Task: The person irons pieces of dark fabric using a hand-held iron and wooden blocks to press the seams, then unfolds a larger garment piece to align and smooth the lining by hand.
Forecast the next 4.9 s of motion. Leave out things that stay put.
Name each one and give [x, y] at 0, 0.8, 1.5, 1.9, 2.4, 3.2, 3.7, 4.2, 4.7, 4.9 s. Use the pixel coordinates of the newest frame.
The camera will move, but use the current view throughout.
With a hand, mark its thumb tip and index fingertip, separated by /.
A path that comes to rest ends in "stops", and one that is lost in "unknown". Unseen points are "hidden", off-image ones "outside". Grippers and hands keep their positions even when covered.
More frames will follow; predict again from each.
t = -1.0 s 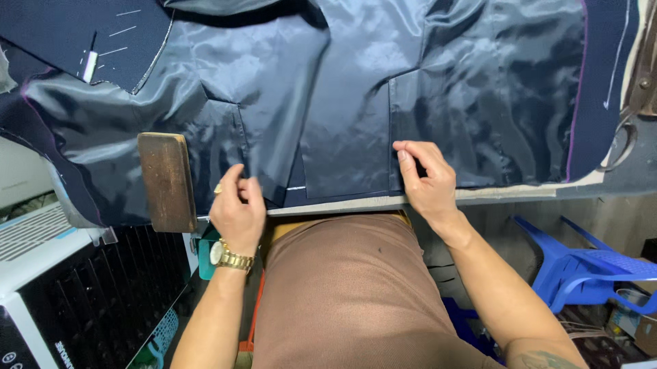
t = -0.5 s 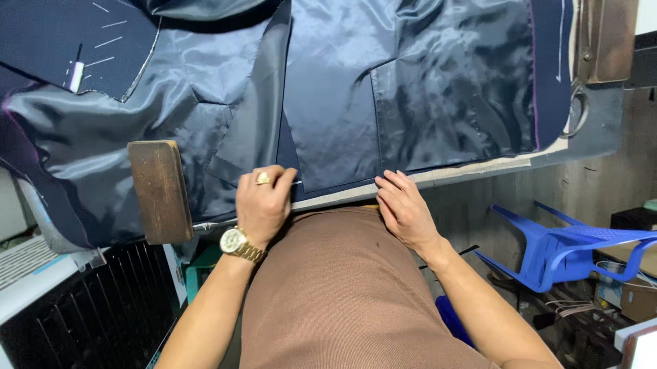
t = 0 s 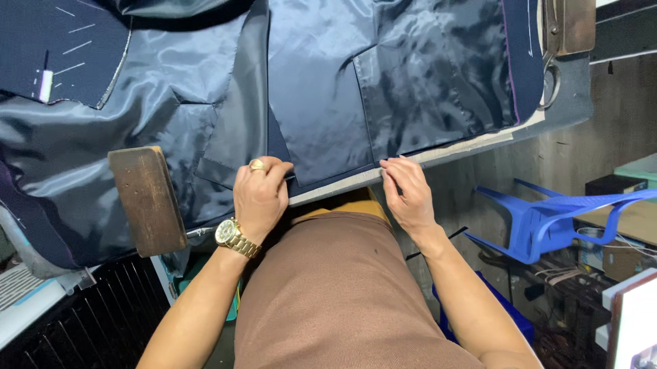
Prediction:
navy jacket with satin lining: [306, 77] [306, 66] [300, 56] [299, 54] [310, 42] [311, 64] [307, 63] [306, 60] [307, 63] [312, 64]
left hand: [279, 170]/[290, 169] [319, 108]/[329, 90] outside outside [313, 33]/[317, 13] [310, 144]/[321, 133] [325, 131]/[339, 115] [314, 84]/[323, 67] [313, 87]/[318, 63] [314, 127]/[324, 115]
right hand: [381, 172]/[381, 166] [338, 132]/[339, 123] [350, 68]/[351, 57] [355, 56]/[358, 44] [326, 120]/[325, 106] [356, 184]/[355, 173] [326, 181]/[327, 171] [323, 196]/[324, 187] [335, 208]/[333, 198] [361, 184]/[360, 174]

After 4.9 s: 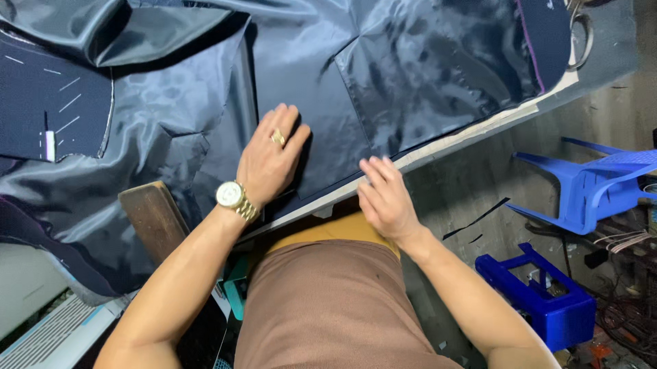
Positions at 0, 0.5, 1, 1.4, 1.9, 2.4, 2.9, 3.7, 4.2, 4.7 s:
navy jacket with satin lining: [285, 77] [285, 80] [278, 80] [284, 75] [296, 66] [292, 54] [288, 63] [292, 73] [290, 76] [286, 83]
left hand: [300, 142]/[307, 128] [291, 200]/[303, 189] [295, 150]/[285, 126] [337, 101]/[343, 77] [345, 77]/[345, 46] [339, 63]/[333, 32] [344, 75]/[326, 37] [311, 116]/[298, 89] [288, 179]/[293, 165] [222, 168]/[211, 151]
right hand: [358, 193]/[355, 183] [328, 211]/[328, 202] [316, 216]/[315, 207] [318, 200]/[318, 189] [377, 131]/[377, 124] [343, 50]/[340, 34] [339, 67]/[332, 21] [365, 152]/[358, 144] [350, 208]/[346, 198] [304, 234]/[300, 225]

